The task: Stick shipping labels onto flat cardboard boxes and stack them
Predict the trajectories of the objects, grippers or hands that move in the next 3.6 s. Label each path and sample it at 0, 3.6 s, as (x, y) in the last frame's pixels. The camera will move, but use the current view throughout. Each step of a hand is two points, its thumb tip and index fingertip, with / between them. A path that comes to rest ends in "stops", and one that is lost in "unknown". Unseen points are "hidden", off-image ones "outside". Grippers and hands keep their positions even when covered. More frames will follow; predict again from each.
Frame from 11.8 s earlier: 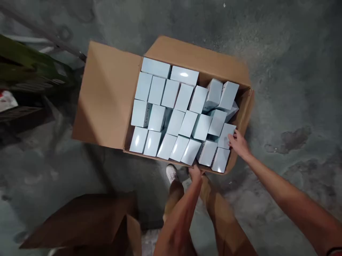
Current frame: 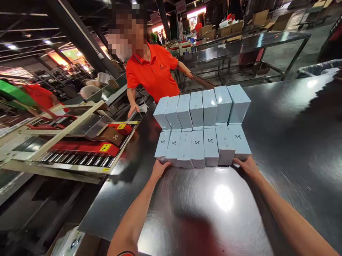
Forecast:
left hand: (171, 161)/(165, 156) outside
right hand: (234, 158)/(238, 148) outside

